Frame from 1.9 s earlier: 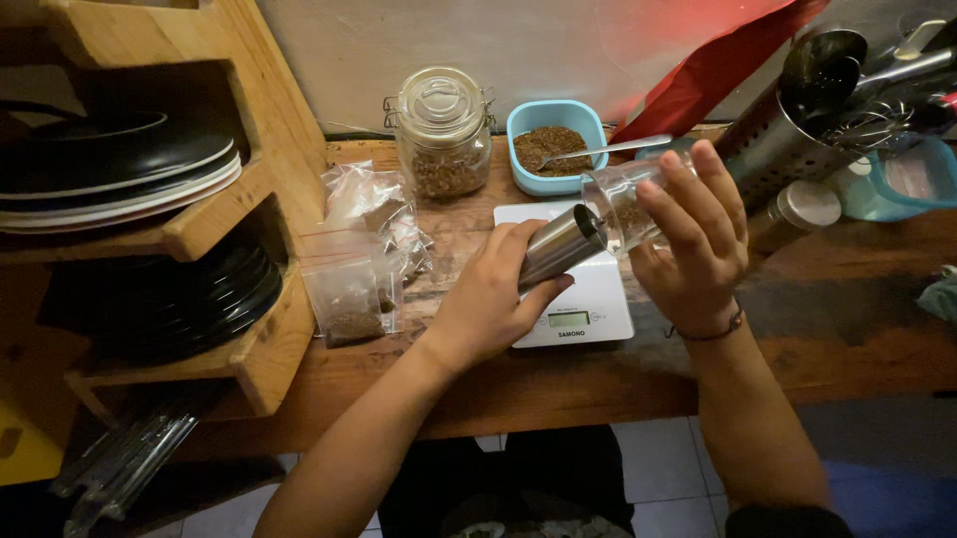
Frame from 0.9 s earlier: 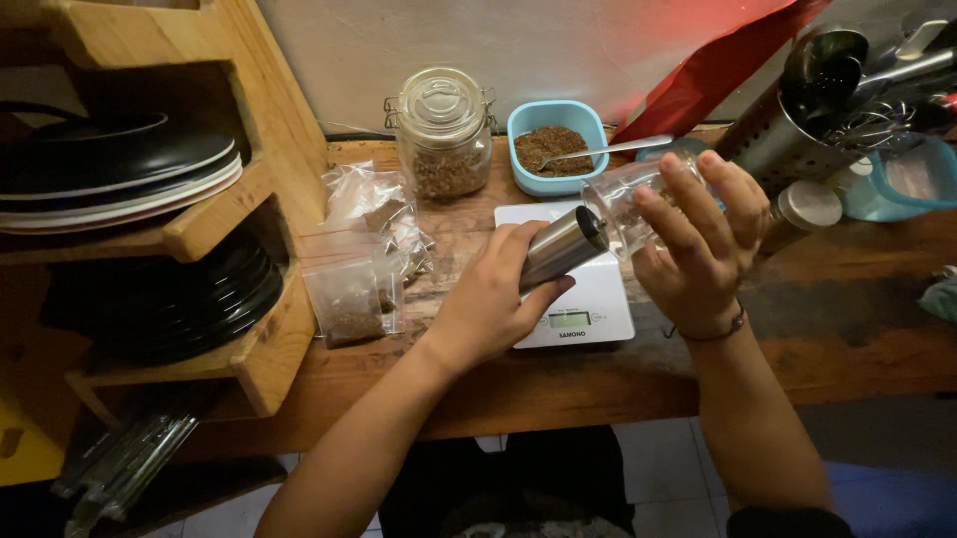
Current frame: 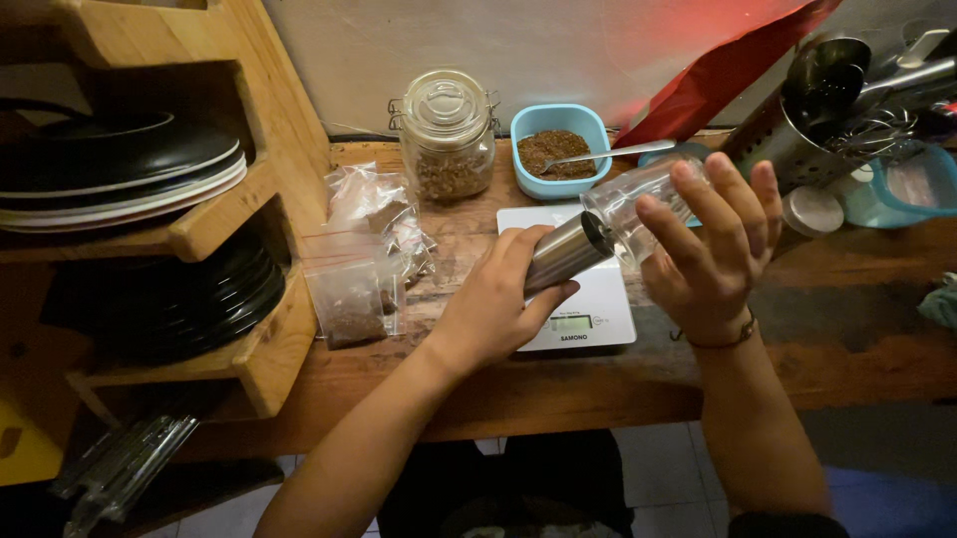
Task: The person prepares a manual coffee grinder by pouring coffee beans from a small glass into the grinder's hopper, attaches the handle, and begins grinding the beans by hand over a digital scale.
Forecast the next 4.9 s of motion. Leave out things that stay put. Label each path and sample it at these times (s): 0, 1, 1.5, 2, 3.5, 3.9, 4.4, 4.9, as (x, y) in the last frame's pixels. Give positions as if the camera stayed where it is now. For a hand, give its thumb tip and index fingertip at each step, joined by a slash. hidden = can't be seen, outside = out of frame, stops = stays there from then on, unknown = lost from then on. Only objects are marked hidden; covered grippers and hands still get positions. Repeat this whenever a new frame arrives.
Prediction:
steel coffee grinder body: (561, 254) (563, 255) (564, 256) (564, 257) (501, 224) (504, 218) (521, 234) (536, 245)
small clear glass: (646, 206) (658, 205) (652, 208) (645, 211) (595, 218) (576, 230) (578, 233) (575, 216)
left hand: (571, 288)/(552, 229) (571, 291)/(555, 231) (571, 291)/(555, 230) (571, 291)/(556, 231) (546, 255)/(511, 211) (535, 252)/(506, 220) (556, 257)/(507, 199) (567, 272)/(526, 215)
right hand: (670, 225)/(644, 200) (687, 224)/(650, 206) (669, 223)/(652, 209) (676, 229)/(646, 213) (568, 258)/(602, 189) (555, 270)/(585, 196) (546, 265)/(580, 201) (577, 274)/(606, 163)

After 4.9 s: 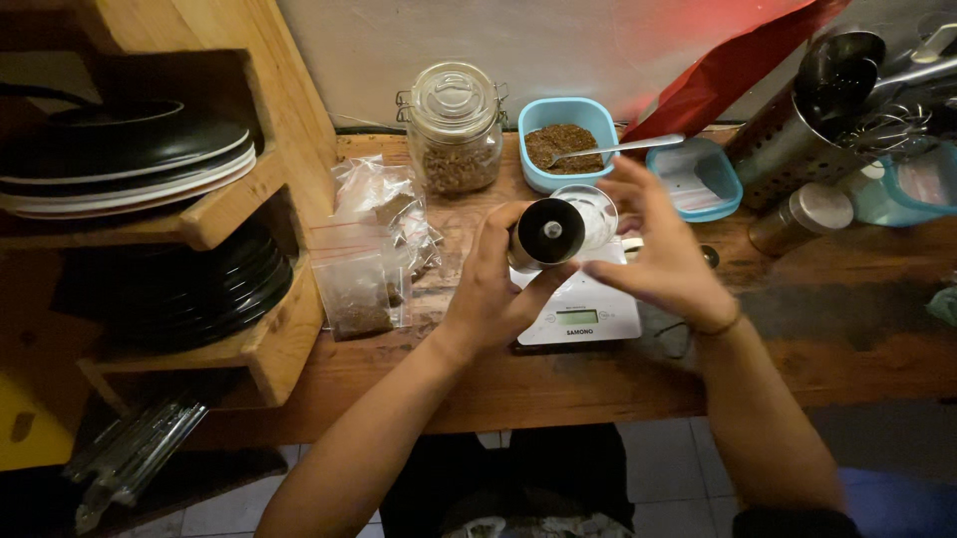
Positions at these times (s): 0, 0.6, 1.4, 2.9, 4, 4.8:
steel coffee grinder body: (544, 238) (576, 271) (574, 263) (549, 243) (536, 230) (544, 235)
small clear glass: (588, 218) (588, 218) (588, 218) (588, 218) (615, 187) (547, 183)
round steel grinder lid: (683, 271) (683, 271) (668, 270) (594, 227) (573, 208) (584, 215)
left hand: (575, 265)/(535, 208) (586, 311)/(576, 245) (583, 298)/(568, 235) (559, 263)/(553, 204) (563, 253)/(529, 188) (569, 262)/(535, 192)
right hand: (585, 268)/(615, 157) (679, 294)/(679, 243) (670, 285)/(670, 249) (584, 265)/(589, 193) (587, 233)/(643, 119) (541, 218)/(571, 147)

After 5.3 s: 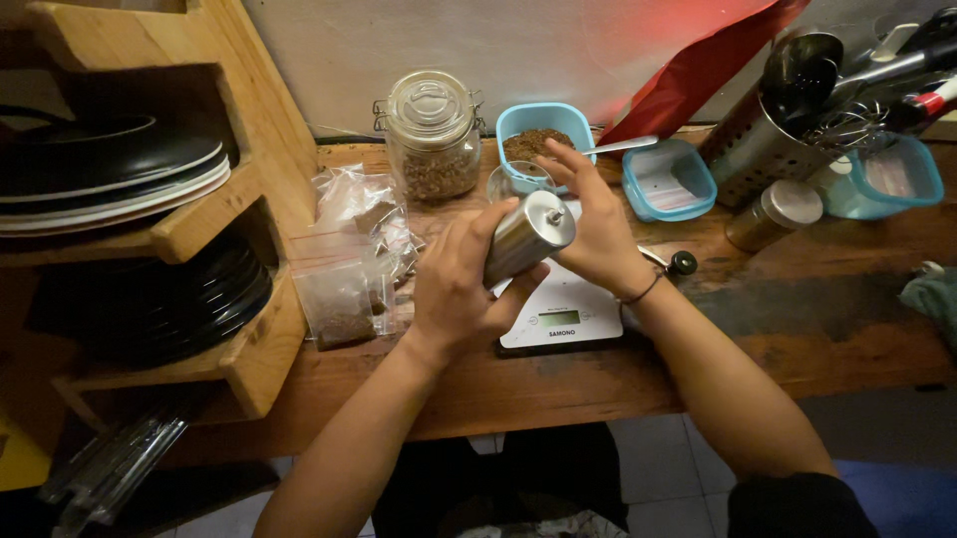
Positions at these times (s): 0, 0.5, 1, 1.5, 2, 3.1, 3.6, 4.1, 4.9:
steel coffee grinder body: (522, 239) (539, 254) (545, 259) (541, 256) (542, 258) (511, 264) (524, 270) (555, 318) (569, 228)
round steel grinder lid: (550, 218) (571, 229) (577, 237) (572, 231) (575, 235) (539, 226) (552, 245) (600, 312) (607, 218)
crank handle with black knob: (656, 259) (656, 259) (635, 246) (643, 230) (611, 238) (593, 248) (588, 314) (593, 285) (686, 263)
left hand: (547, 266)/(512, 199) (554, 282)/(532, 224) (559, 288)/(539, 230) (553, 288)/(533, 227) (557, 293)/(536, 230) (532, 292)/(532, 207) (552, 301)/(547, 220) (573, 343)/(589, 275) (567, 263)/(570, 199)
right hand: (521, 229)/(547, 141) (627, 236)/(636, 227) (633, 253)/(642, 246) (627, 221)/(633, 197) (604, 239)/(605, 216) (630, 236)/(634, 270) (631, 407)/(628, 394) (558, 124)/(590, 167) (640, 332)/(662, 309)

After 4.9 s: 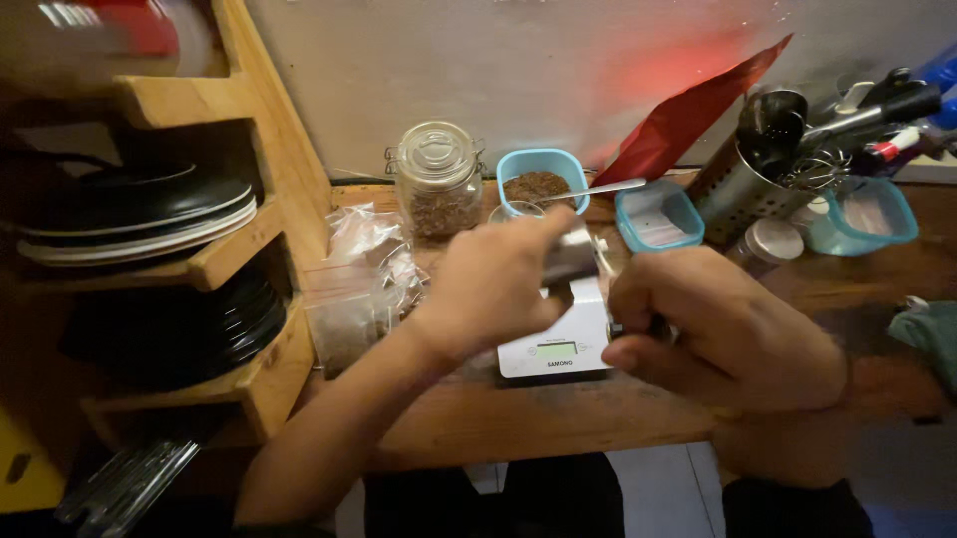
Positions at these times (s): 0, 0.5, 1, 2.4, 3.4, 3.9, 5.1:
steel coffee grinder body: (559, 263) (573, 323) (528, 226) (534, 225) (522, 237) (579, 314) (495, 241)
round steel grinder lid: (594, 254) (612, 318) (551, 201) (557, 204) (540, 222) (611, 300) (517, 217)
crank handle with black knob: (609, 279) (617, 248) (596, 207) (600, 231) (551, 230) (602, 236) (545, 201)
left hand: (559, 296)/(560, 237) (583, 360)/(579, 297) (554, 254)/(541, 196) (550, 248)/(530, 177) (527, 260)/(513, 203) (584, 347)/(584, 264) (508, 257)/(483, 190)
right hand: (617, 353)/(639, 334) (605, 140)/(618, 161) (622, 265)/(667, 271) (690, 302)/(617, 302) (552, 285)/(577, 282) (579, 137)/(607, 171) (564, 179)/(587, 213)

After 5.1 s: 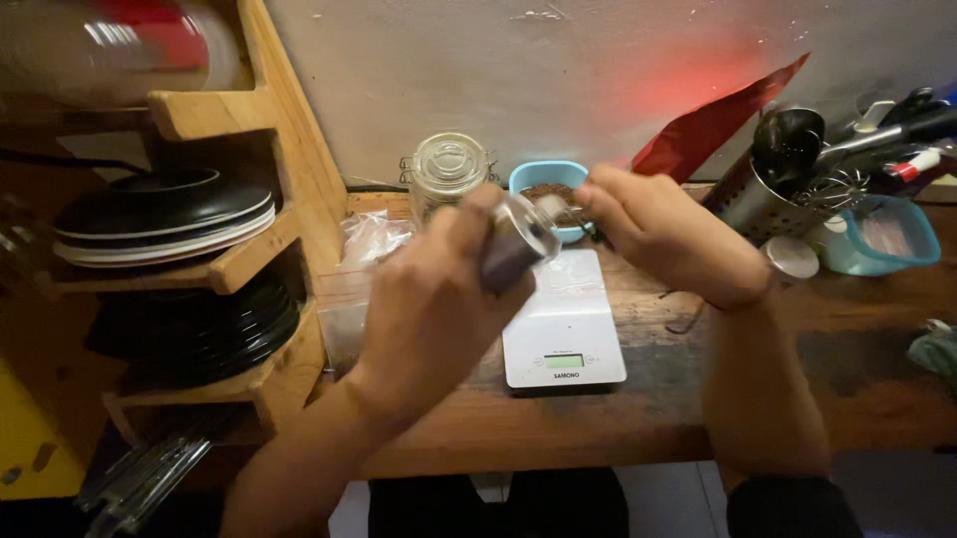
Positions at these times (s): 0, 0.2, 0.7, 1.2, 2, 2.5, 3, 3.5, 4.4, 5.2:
steel coffee grinder body: (508, 250) (509, 231) (583, 306) (499, 232) (557, 280) (586, 301) (575, 309) (584, 295) (569, 276) (540, 248)
round steel grinder lid: (531, 227) (531, 207) (606, 294) (522, 206) (583, 264) (596, 280) (609, 295) (610, 278) (592, 264) (560, 229)
crank handle with black knob: (559, 211) (585, 219) (590, 267) (577, 216) (607, 220) (613, 232) (619, 243) (603, 305) (594, 286) (602, 265)
left hand: (520, 266)/(498, 200) (523, 254)/(496, 186) (565, 334)/(573, 283) (515, 260)/(482, 183) (556, 296)/(553, 238) (587, 331)/(583, 267) (581, 344)/(582, 255) (586, 323)/(579, 253) (568, 303)/(557, 246) (547, 270)/(533, 212)
right hand: (579, 190)/(601, 224) (610, 226)/(626, 271) (613, 238)/(597, 225) (596, 223)/(617, 244) (629, 159)/(611, 184) (617, 360)/(626, 330) (609, 167)/(604, 198) (607, 433)/(635, 399) (615, 349)/(628, 336) (643, 370)/(656, 348)

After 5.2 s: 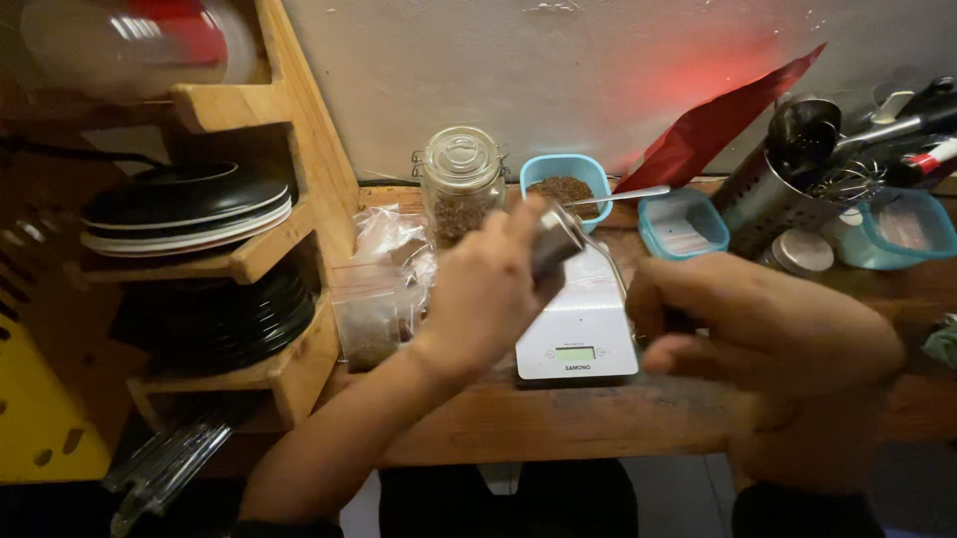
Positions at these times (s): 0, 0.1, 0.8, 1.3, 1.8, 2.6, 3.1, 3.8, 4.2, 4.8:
steel coffee grinder body: (549, 245) (568, 268) (533, 233) (609, 338) (504, 224) (534, 267) (587, 322) (519, 233) (611, 331) (525, 229)
round steel grinder lid: (568, 226) (591, 253) (553, 211) (642, 330) (524, 197) (560, 245) (606, 310) (535, 215) (638, 324) (543, 207)
crank handle with black knob: (612, 260) (613, 280) (603, 248) (632, 258) (573, 219) (571, 211) (612, 276) (592, 255) (641, 255) (601, 248)
left hand: (556, 267)/(541, 209) (571, 294)/(560, 237) (545, 258)/(521, 192) (625, 372)/(609, 309) (525, 250)/(488, 174) (563, 289)/(543, 217) (580, 350)/(582, 299) (526, 257)/(507, 194) (600, 360)/(603, 305) (538, 254)/(510, 184)
right hand: (654, 362)/(666, 342) (667, 367)/(655, 336) (636, 362)/(656, 341) (617, 161)/(620, 166) (605, 283)/(627, 279) (590, 186)/(601, 204) (611, 241)/(607, 234) (626, 337)/(646, 323) (643, 165)/(641, 159) (640, 352)/(660, 344)

